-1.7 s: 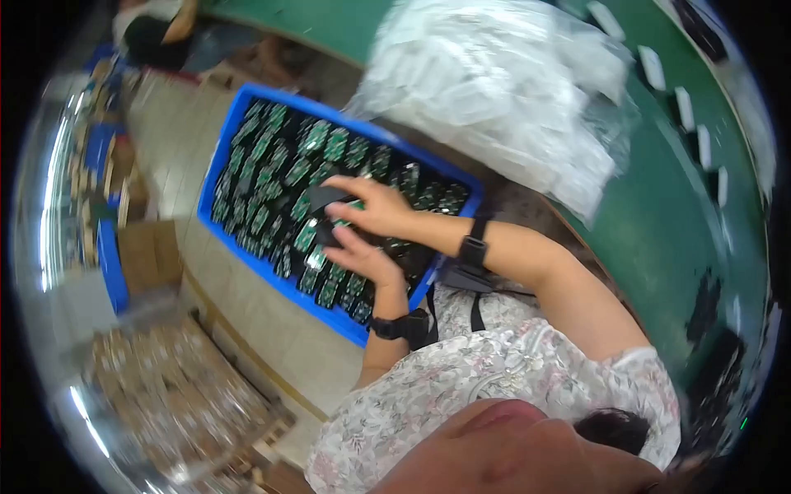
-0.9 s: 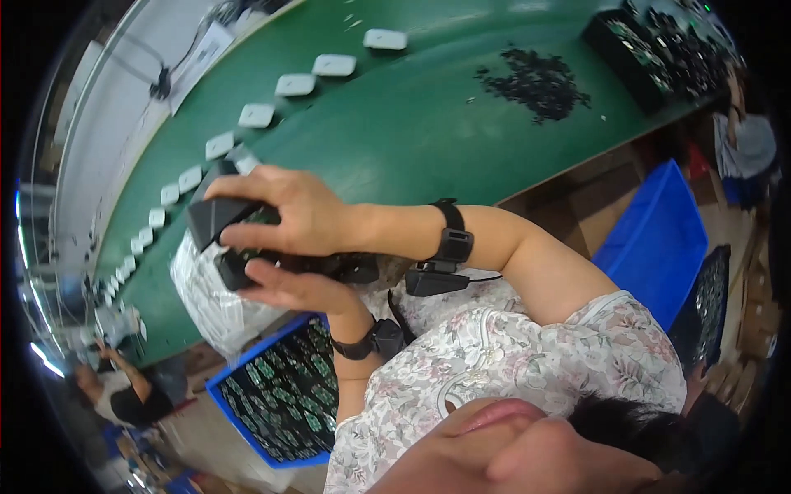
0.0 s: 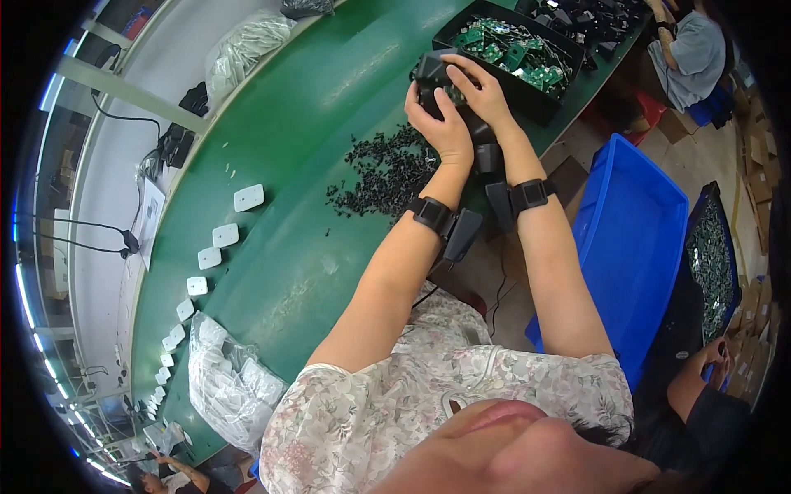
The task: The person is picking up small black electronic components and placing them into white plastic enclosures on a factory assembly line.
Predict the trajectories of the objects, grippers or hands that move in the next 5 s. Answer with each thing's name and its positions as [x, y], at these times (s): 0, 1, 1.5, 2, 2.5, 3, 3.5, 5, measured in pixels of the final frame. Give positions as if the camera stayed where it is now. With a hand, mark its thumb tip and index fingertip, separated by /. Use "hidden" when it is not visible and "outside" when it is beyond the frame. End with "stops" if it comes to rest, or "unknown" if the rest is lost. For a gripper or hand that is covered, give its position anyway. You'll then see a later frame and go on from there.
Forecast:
pile of small black buttons: [386, 173] [384, 173] [392, 182] [389, 175] [389, 184] [385, 179] [392, 192] [383, 198]
left hand: [440, 86]/[414, 79] [449, 166]/[427, 127] [398, 170]/[385, 144] [362, 160]/[355, 139] [317, 177]/[327, 160] [343, 171]/[345, 155] [264, 333]/[259, 323] [228, 329]/[220, 319]
right hand: [448, 72]/[445, 59] [465, 128]/[483, 105] [433, 170]/[433, 149] [401, 156]/[395, 140] [401, 137]/[393, 124] [375, 125]/[363, 113] [390, 176]/[375, 165] [360, 178]/[361, 172]

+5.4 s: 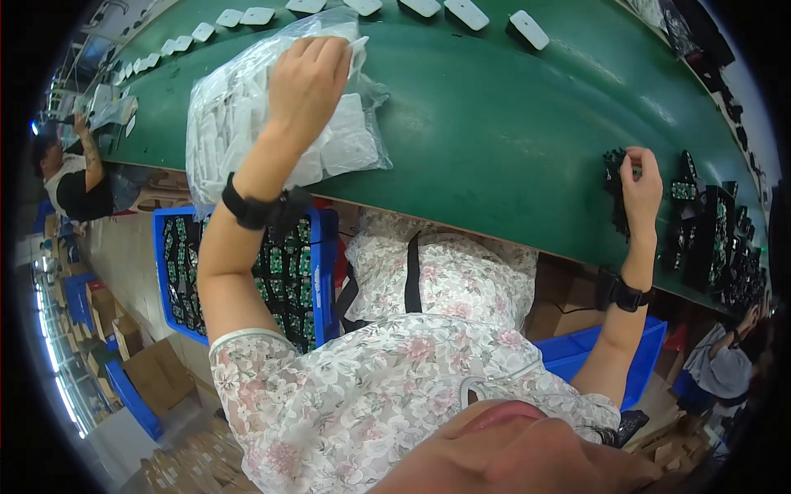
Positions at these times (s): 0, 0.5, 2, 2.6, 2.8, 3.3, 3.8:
white plastic cover: [355, 53] [489, 147] [501, 95] [515, 104] [514, 105] [514, 113] [482, 107]
small black button: hidden [545, 92] [526, 100] [508, 109] [507, 110] [492, 103] [478, 98]
left hand: [351, 56]/[350, 51] [491, 144]/[499, 132] [496, 101]/[499, 99] [503, 117]/[506, 111] [504, 114]/[505, 111] [502, 114]/[506, 117] [467, 85]/[473, 83]
right hand: [626, 153]/[629, 154] [553, 94]/[545, 83] [530, 109]/[534, 105] [516, 115]/[519, 116] [515, 114]/[517, 116] [514, 119]/[524, 110] [598, 118]/[597, 96]

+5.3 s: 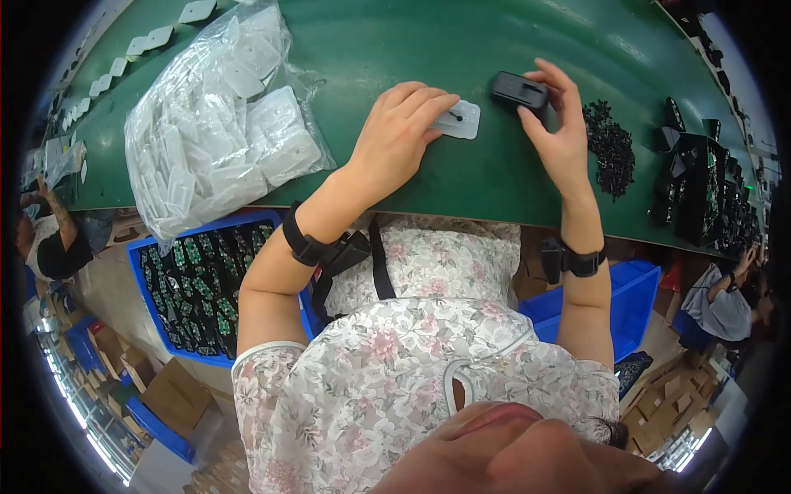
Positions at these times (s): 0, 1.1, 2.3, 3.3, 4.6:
black housing with circuit board: [522, 94] [462, 116] hidden hidden hidden
white plastic cover: hidden hidden hidden [459, 105] [459, 78]
left hand: [433, 131]/[455, 99] [436, 135]/[453, 97] [242, 67]/[240, 35] [439, 106]/[451, 99] [445, 90]/[447, 82]
right hand: [520, 108]/[535, 69] [486, 134]/[470, 97] [626, 40]/[626, 34] [615, 102]/[614, 96] [475, 88]/[481, 82]

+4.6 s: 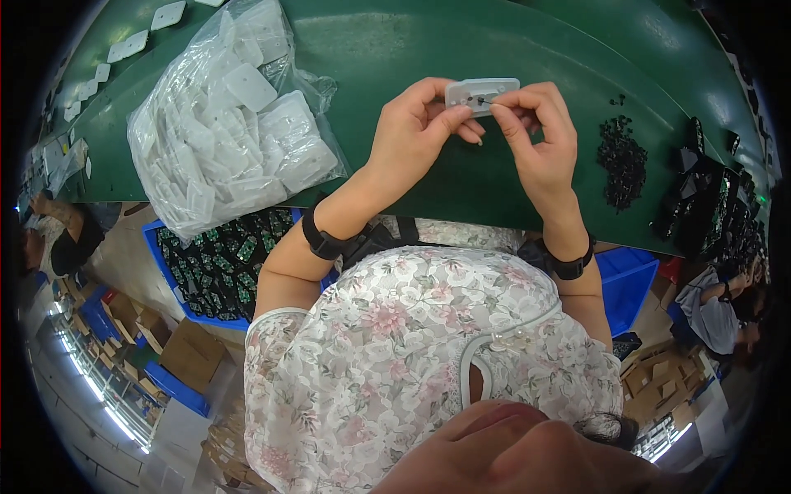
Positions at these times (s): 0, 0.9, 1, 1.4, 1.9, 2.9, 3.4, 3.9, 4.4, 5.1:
white plastic cover: [482, 95] [485, 114] [487, 120] [461, 98] [430, 90] [459, 94] [470, 89] [482, 84] [496, 78] outside
small black button: [477, 100] [476, 114] [478, 119] [450, 91] [424, 84] hidden hidden hidden [500, 77] outside
black housing with circuit board: [695, 133] [695, 133] [695, 133] [695, 133] [688, 128] [495, 94] [465, 96] [466, 94] [479, 60] outside
left hand: [466, 105]/[468, 92] [472, 119]/[470, 118] [472, 123]/[472, 121] [427, 79]/[439, 71] [431, 97]/[408, 57] [427, 105]/[446, 65] [414, 111]/[454, 85] [422, 123]/[454, 87] [475, 92]/[465, 69] [474, 67]/[478, 52]
right hand: [497, 107]/[505, 101] [487, 122]/[502, 101] [490, 126]/[505, 112] [534, 99]/[541, 82] [678, 121]/[701, 119] [519, 114]/[516, 80] [493, 112]/[477, 81] [486, 115]/[466, 83] [497, 87]/[504, 36] outside

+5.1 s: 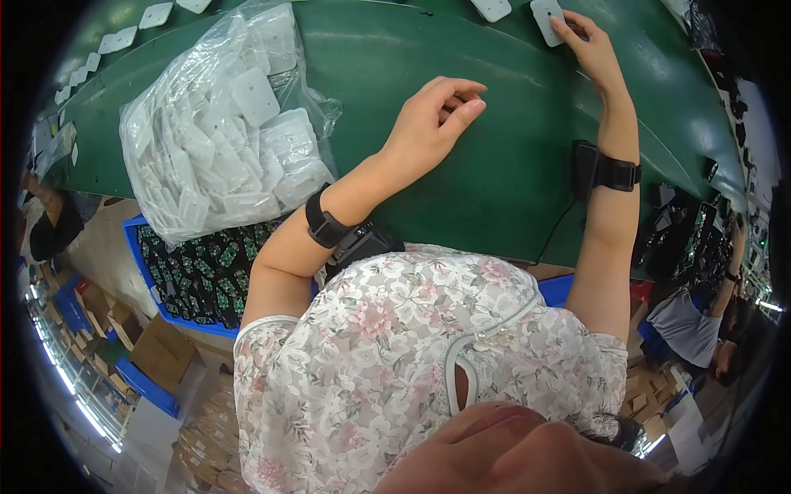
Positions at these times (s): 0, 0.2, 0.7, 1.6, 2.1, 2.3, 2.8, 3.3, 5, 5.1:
white plastic cover: [491, 6] [491, 6] [482, 19] [471, 107] [471, 121] [473, 109] [446, 11] outside outside outside
small black button: hidden hidden [481, 16] [462, 109] [462, 110] [462, 111] [434, 10] outside outside outside
black housing with circuit board: hidden hidden [457, 14] [460, 86] [465, 107] [475, 90] [456, 11] outside hidden hidden
small black button: [549, 15] hidden hidden hidden hidden hidden hidden hidden outside outside
left hand: [475, 103]/[480, 86] [477, 102]/[479, 89] [426, 55]/[435, 34] [453, 110]/[448, 72] [461, 137]/[457, 94] [451, 115]/[445, 76] [412, 26]/[394, 2] [288, 99]/[297, 73] [463, 135]/[479, 127] [463, 136]/[479, 128]
right hand: [555, 28]/[561, 10] [554, 9]/outside [469, 35]/outside [480, 120]/[477, 81] [476, 128]/[484, 92] [484, 117]/[491, 80] [467, 7]/outside outside [591, 159]/[599, 158] [584, 157]/[593, 157]

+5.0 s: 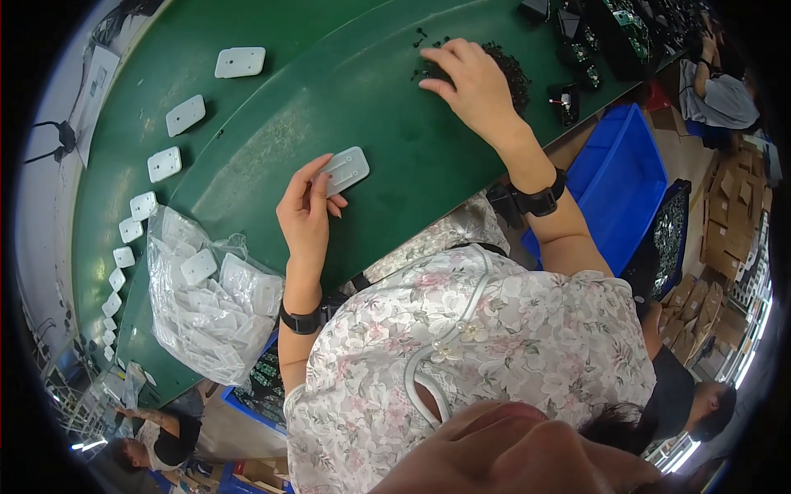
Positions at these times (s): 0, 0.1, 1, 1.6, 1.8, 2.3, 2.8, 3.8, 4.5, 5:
white plastic cover: [342, 170] [343, 171] [336, 166] [327, 172] [325, 175] [321, 167] [328, 172] [312, 157] [319, 164] [334, 167]
small black button: hidden hidden hidden hidden hidden hidden hidden [309, 167] [319, 171] [326, 175]
left hand: [323, 174]/[328, 156] [324, 174]/[329, 156] [321, 174]/[328, 160] [313, 180]/[317, 167] [311, 178]/[316, 166] [305, 174]/[314, 161] [312, 180]/[321, 167] [309, 174]/[306, 162] [310, 179]/[311, 177] [316, 177]/[322, 166]
right hand: [438, 66]/[440, 58] [433, 71]/[437, 62] [565, 102]/[575, 74] outside unknown

